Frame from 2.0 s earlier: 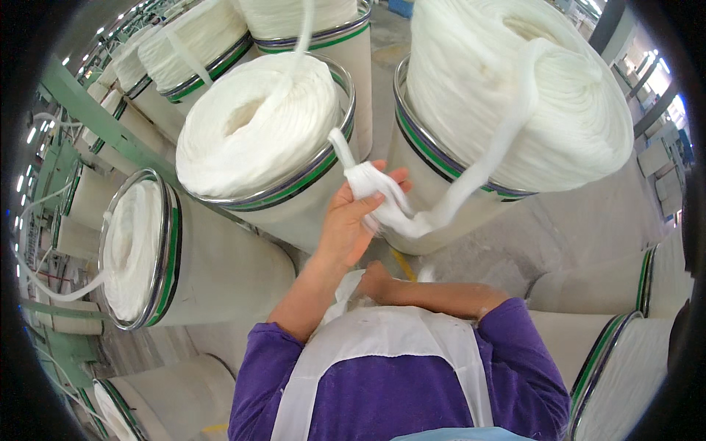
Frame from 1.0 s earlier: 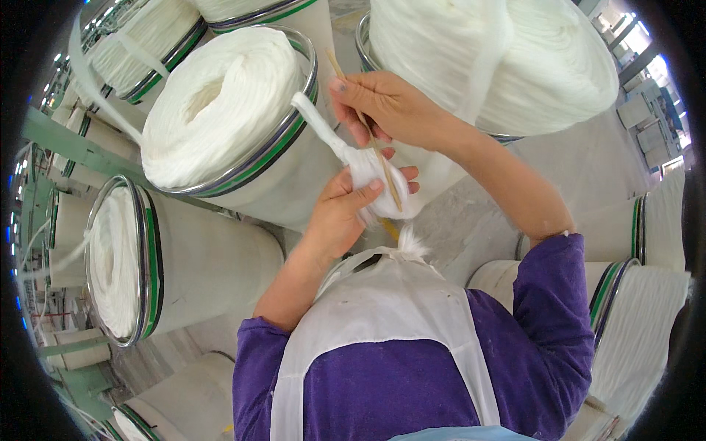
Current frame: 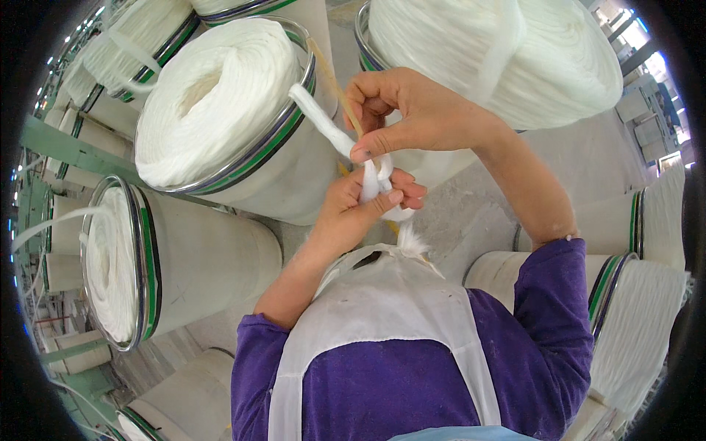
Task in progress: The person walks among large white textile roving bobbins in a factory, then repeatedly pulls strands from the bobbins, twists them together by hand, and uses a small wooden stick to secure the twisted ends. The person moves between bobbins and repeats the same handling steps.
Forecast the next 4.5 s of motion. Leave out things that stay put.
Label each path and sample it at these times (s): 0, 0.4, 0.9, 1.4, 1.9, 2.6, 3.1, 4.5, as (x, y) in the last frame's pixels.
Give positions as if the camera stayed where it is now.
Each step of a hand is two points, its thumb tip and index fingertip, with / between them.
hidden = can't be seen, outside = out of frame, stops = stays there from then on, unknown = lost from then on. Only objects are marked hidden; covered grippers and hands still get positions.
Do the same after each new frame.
thin wooden stick: (340, 94) (344, 91) (345, 86) (430, 103) hidden hidden hidden hidden
full sliver can with purple and green bands: (596, 309) (596, 309) (596, 309) (596, 309) (596, 309) (574, 284) (569, 323) (548, 310)
white sliver strand with twisted joint: (381, 182) (377, 175) (370, 186) (363, 203) (391, 193) (377, 158) stops
left hand: (397, 194)/(406, 184) (390, 174)/(406, 169) (389, 162)/(402, 165) (360, 162)/(380, 184) (282, 165)/(292, 164) (337, 324)/(339, 316) (291, 341)/(292, 334) (312, 425)/(311, 420)
right hand: (361, 161)/(349, 142) (349, 144)/(333, 127) (341, 126)/(347, 128) (408, 18)/(391, 19) (523, 240)/(516, 221) (614, 258)/(617, 260) (586, 326)/(594, 320) (580, 309)/(590, 295)

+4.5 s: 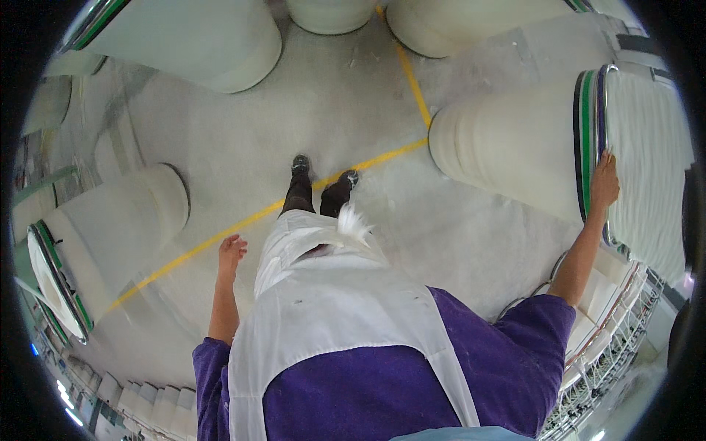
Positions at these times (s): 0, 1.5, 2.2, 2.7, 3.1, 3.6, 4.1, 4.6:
full sliver can with purple and green bands: (568, 149) (597, 194) (568, 224) (558, 147) (547, 115) (521, 66) (516, 58) (463, 62)
left hand: (238, 242)/(239, 237) (602, 156)/(614, 147) (559, 279)/(569, 261) (573, 250)/(572, 228) (575, 221)/(570, 205) (572, 225)/(560, 215) (553, 252)/(533, 235) (342, 206)/(313, 185)
right hand: (604, 153)/(609, 155) (614, 219)/(627, 227) (581, 288)/(591, 289) (613, 218)/(627, 210) (612, 170)/(628, 157) (601, 140)/(607, 126) (606, 167)/(621, 147) (527, 225)/(574, 198)

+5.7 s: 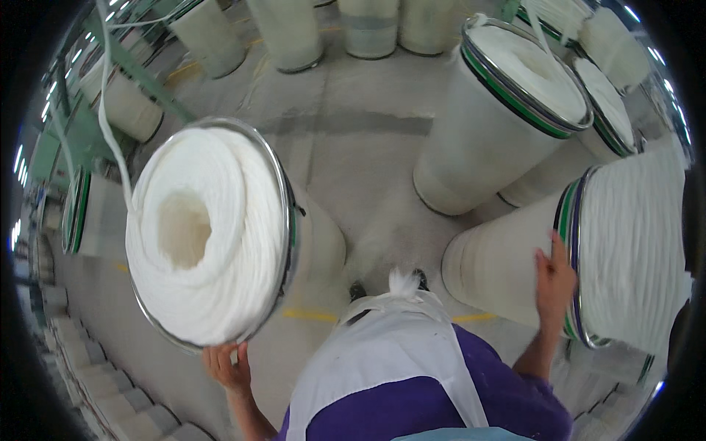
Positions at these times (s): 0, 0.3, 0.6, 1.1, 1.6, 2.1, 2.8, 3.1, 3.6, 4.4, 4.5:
thin wooden stick: hidden (312, 242) (289, 179) hidden hidden hidden hidden hidden hidden (544, 183) (545, 184)
full sliver can with purple and green bands: (574, 256) (577, 244) (577, 244) (577, 244) (577, 244) (577, 244) (577, 244) (577, 244) (580, 269) (585, 236) (585, 238)
partly filled green-banded can with domed coil: (232, 237) (215, 229) (212, 210) (218, 118) (253, 57) (292, 27) (314, 16) stops
partly filled green-banded can with low coil: (496, 121) (496, 121) (496, 121) (496, 121) (509, 117) (520, 119) (469, 91) (452, 79) (455, 77) (459, 70) (460, 70)
left hand: (246, 340)/(236, 346) (252, 336)/(238, 345) (251, 308)/(247, 315) (243, 196)/(219, 202) (246, 63)/(234, 70) (300, 53)/(297, 50) (443, 107)/(447, 103) (485, 107)/(494, 92) (516, 118)/(523, 107) stops
right hand: (540, 255)/(549, 238) (306, 243)/(308, 232) (269, 177)/(284, 174) (277, 89)/(280, 92) (440, 48)/(444, 48) (462, 50)/(472, 56) (455, 105)/(460, 106) (529, 171)/(533, 165) (561, 320)/(564, 324) (542, 187)/(543, 198) (543, 188)/(544, 198)

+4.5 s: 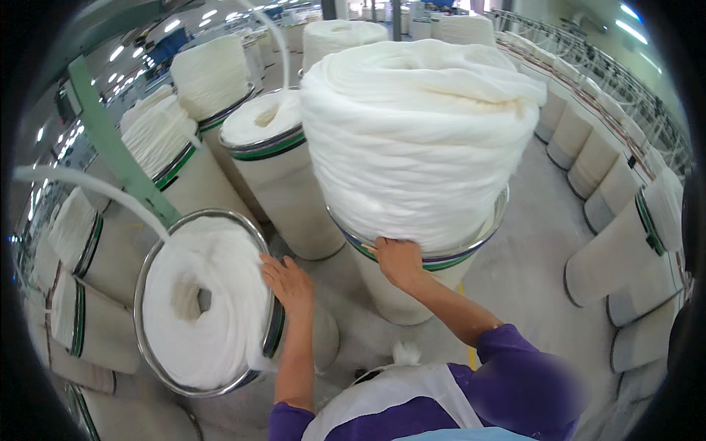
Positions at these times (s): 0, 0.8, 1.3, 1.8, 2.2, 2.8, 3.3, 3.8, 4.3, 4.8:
thin wooden stick: (371, 248) (503, 247) (465, 267) hidden hidden hidden hidden (458, 406) (501, 284) (470, 353)
full sliver can with purple and green bands: (417, 193) (452, 190) (444, 194) (419, 194) (426, 212) stops
long white sliver strand: hidden hidden hidden hidden hidden (537, 142) (534, 156) (472, 354) (483, 266) (481, 287)
left hand: (295, 271)/(282, 260) (477, 268)/(476, 255) (443, 263)/(428, 258) (381, 269)/(371, 268) (468, 199)/(466, 167) (469, 266)/(468, 245) (384, 347)/(387, 328) (343, 358)/(345, 346) (390, 346)/(389, 325) (504, 308)/(508, 310)
right hand: (375, 251)/(385, 250) (504, 250)/(508, 242) (464, 265)/(474, 260) (419, 298)/(420, 280) (612, 200)/(600, 182) (533, 106)/(526, 95) (536, 140)/(504, 100) (425, 415)/(390, 413) (485, 299)/(499, 259) (443, 368)/(443, 366)

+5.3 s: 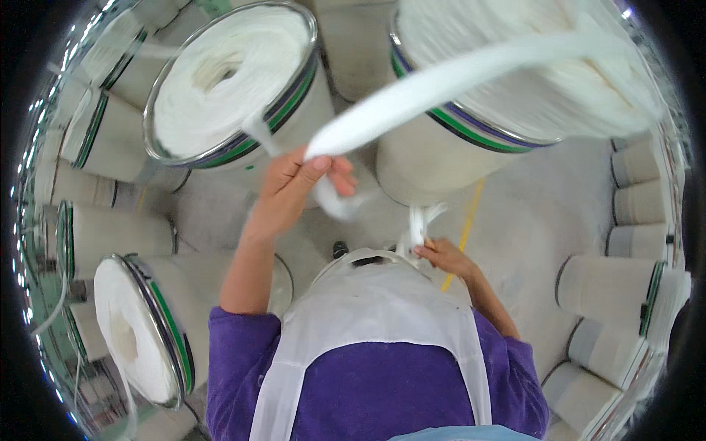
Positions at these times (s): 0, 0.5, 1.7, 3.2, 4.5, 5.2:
thin wooden stick: hidden hidden (382, 218) (408, 179) (401, 192) (310, 124)
long white sliver strand: (408, 97) (412, 164) (496, 144) (476, 176) (483, 172) (424, 190)
short white sliver tail: (263, 135) (263, 135) (308, 169) (306, 159) (280, 147) (263, 146)
left hand: (323, 160)/(348, 168) (329, 202)/(334, 204) (297, 146)/(311, 153) (339, 183)/(349, 187) (343, 159)/(343, 140) (346, 181)/(348, 162)
right hand: (415, 249)/(426, 259) (406, 252)/(411, 243) (368, 232)/(365, 238) (385, 176)/(387, 182) (385, 178)/(388, 180) (272, 96)/(284, 119)

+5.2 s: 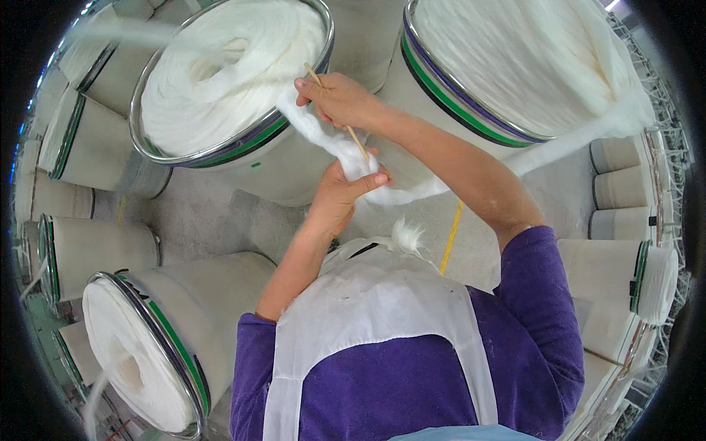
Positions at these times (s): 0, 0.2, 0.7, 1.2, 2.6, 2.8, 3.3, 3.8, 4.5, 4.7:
thin wooden stick: (338, 115) (337, 117) (336, 111) (312, 107) (332, 175) hidden hidden hidden hidden hidden
full sliver can with green band and black patch: (618, 276) (618, 276) (618, 276) (618, 276) (618, 276) (618, 276) (618, 276) (618, 276) (645, 279) (647, 282)
long white sliver strand: (452, 182) (441, 173) (447, 173) (438, 182) (463, 144) (497, 143) hidden hidden hidden hidden
short white sliver tail: (320, 135) (311, 134) (313, 125) (308, 120) (322, 124) (352, 117) hidden hidden hidden hidden
left hand: (381, 175)/(376, 155) (378, 178)/(372, 166) (383, 174)/(384, 165) (364, 162)/(373, 154) (286, 182)/(293, 182) (322, 227)/(323, 233) (458, 225)/(451, 222) (523, 186)/(520, 185) (631, 250)/(636, 248) (640, 251)/(644, 252)
right hand: (299, 82)/(306, 108) (311, 118)/(304, 122) (335, 142)/(335, 130) (318, 137)/(321, 129) (348, 197)/(346, 192) (487, 208)/(485, 210) (585, 255)/(580, 258) (650, 281)/(654, 282) (651, 296)/(651, 296) (648, 298)/(649, 299)

